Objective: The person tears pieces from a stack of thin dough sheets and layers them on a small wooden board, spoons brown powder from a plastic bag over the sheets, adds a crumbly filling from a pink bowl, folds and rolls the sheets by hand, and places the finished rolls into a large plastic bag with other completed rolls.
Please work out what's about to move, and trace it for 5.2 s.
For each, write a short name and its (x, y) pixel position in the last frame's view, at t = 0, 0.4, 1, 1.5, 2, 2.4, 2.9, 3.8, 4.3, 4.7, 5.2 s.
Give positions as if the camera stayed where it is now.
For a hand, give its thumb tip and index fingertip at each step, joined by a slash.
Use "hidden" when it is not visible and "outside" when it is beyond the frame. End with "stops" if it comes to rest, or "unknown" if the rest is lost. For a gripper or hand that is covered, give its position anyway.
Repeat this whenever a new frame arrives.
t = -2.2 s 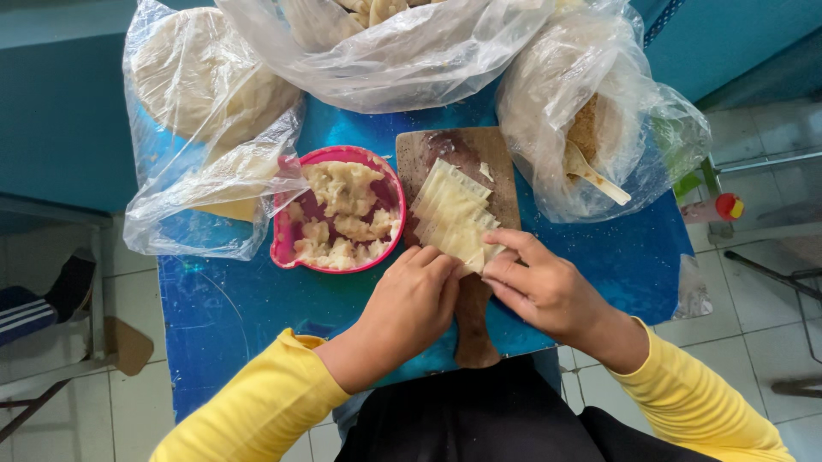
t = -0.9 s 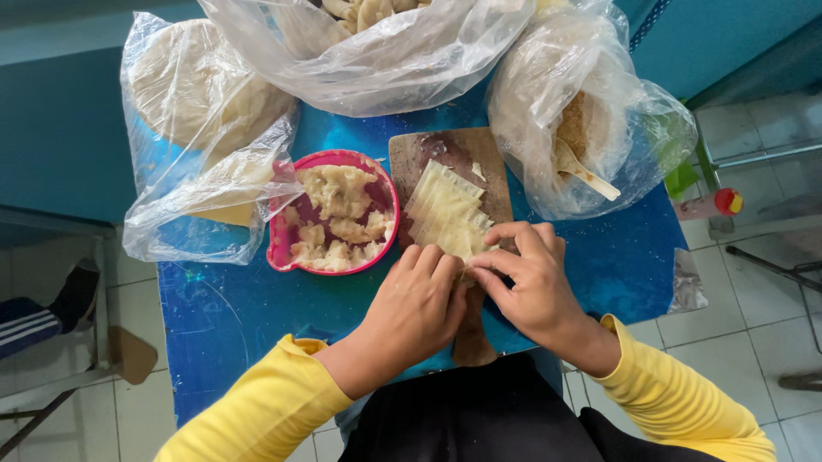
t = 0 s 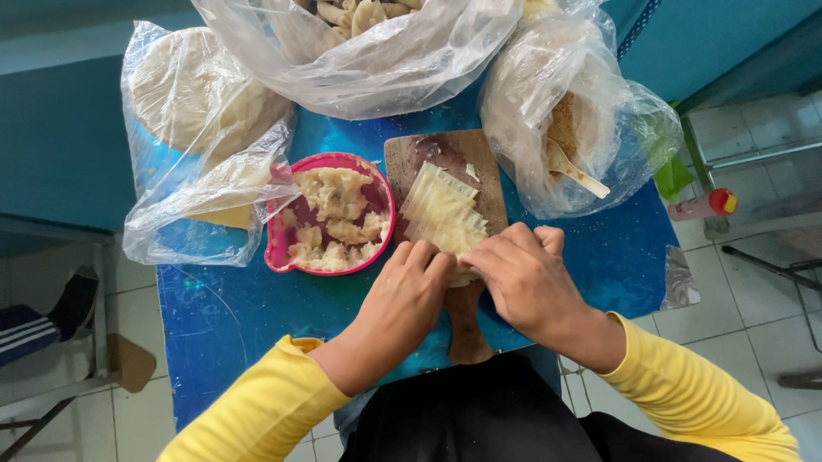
small cream plastic spoon: (575, 172) (575, 172) (575, 172) (575, 172) (575, 172) (575, 172) (575, 172) (584, 178) (585, 147) (590, 145) (589, 221)
thin dough sheet for a roll: (456, 250) (454, 247) (450, 240) (446, 237) (445, 234) (442, 231) (438, 224) outside outside stops
left hand: (440, 285)/(448, 270) (437, 276)/(446, 264) (427, 279)/(442, 258) (425, 276)/(438, 249) (422, 274)/(434, 243) (421, 270)/(428, 238) (431, 264)/(426, 225) outside (461, 271)/(448, 225) (486, 298)/(452, 217) (484, 311)/(451, 226)
right hand: (482, 272)/(464, 257) (470, 272)/(465, 263) (471, 263)/(458, 252) (470, 252)/(455, 244) (464, 245)/(453, 238) (463, 243)/(449, 233) (466, 236)/(441, 212) (577, 198)/(592, 167) (598, 153)/(591, 148) (627, 143)/(615, 139) (647, 228)/(631, 220)

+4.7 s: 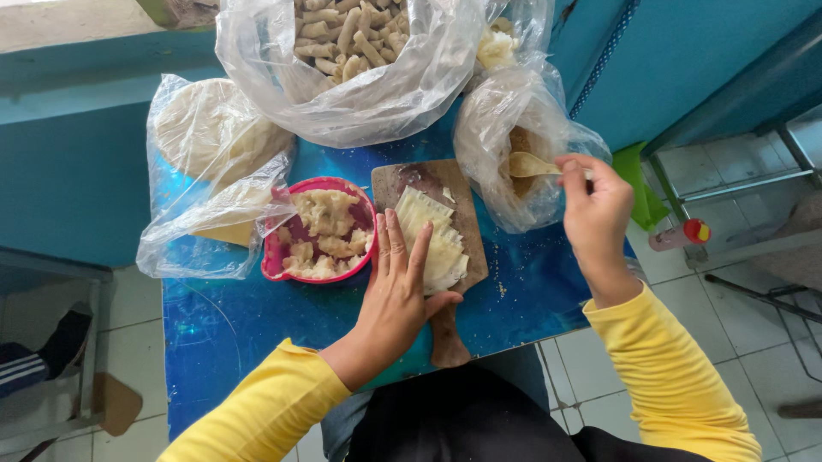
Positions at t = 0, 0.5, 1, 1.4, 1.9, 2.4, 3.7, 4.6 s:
small cream plastic spoon: (542, 167) (545, 228) (465, 281) (471, 280) (534, 192) stops
thin dough sheet for a roll: (443, 262) (443, 262) (443, 262) (443, 262) (442, 282) (437, 281) (434, 277) (427, 267)
wooden paddle cutting board: (432, 240) (435, 248) (439, 256) stops
left hand: (459, 297)/(424, 223) (458, 310)/(424, 230) (415, 305)/(401, 300) (416, 303)/(407, 302) (428, 299)/(429, 277) (430, 299)/(419, 272) (425, 284)/(423, 285) (422, 278)/(418, 278)
right hand: (568, 162)/(559, 160) (587, 229)/(574, 223) (496, 303)/(486, 298) (510, 304)/(494, 299) (532, 223)/(554, 188) (462, 289)/(466, 283) (450, 290)/(449, 279) (443, 282)/(447, 276)

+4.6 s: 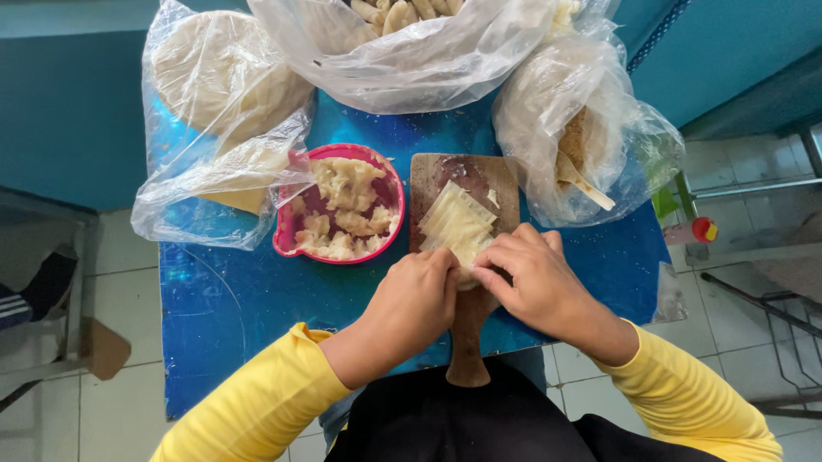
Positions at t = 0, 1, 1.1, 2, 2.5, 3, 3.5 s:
thin dough sheet for a roll: (464, 262) (460, 259) (462, 256) (462, 248) (459, 243) (459, 238) (468, 228)
left hand: (455, 272)/(449, 271) (445, 272)/(451, 265) (443, 269)/(449, 260) (441, 276)/(451, 261) (433, 275)/(447, 256) (429, 275)/(445, 232) (449, 268)/(455, 234)
right hand: (476, 278)/(481, 271) (475, 267)/(471, 260) (474, 265)/(473, 257) (478, 260)/(471, 253) (476, 258)/(466, 247) (484, 259)/(461, 242) (491, 241)/(481, 211)

